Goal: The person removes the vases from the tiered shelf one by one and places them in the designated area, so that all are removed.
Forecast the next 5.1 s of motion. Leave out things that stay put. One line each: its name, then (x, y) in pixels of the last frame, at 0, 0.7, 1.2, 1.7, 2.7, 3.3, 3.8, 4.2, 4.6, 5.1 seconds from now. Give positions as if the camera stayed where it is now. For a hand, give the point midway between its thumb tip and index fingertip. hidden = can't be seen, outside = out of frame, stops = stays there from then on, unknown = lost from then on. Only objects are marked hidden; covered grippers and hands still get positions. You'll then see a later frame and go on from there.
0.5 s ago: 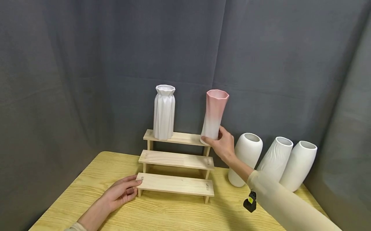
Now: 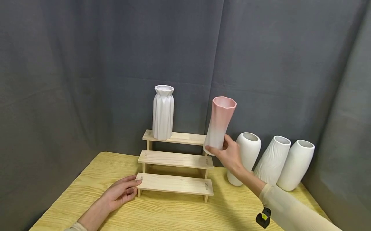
pink and white gradient vase: (220, 125) (229, 138) (231, 148) (233, 162) (255, 174) (263, 178) stops
right hand: (210, 140) (218, 154) (221, 163) (223, 172) (242, 184) (251, 187) (251, 187) (253, 188) (259, 191) (251, 188)

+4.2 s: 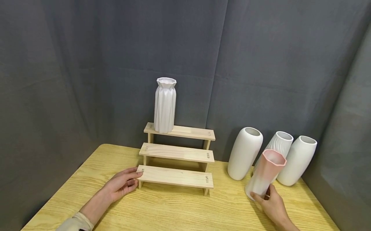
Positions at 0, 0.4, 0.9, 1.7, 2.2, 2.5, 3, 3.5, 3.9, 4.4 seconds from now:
right hand: (253, 183) (259, 186) (251, 182) (227, 167) (211, 158) (200, 152) (187, 140) (179, 124) (174, 118) (167, 116)

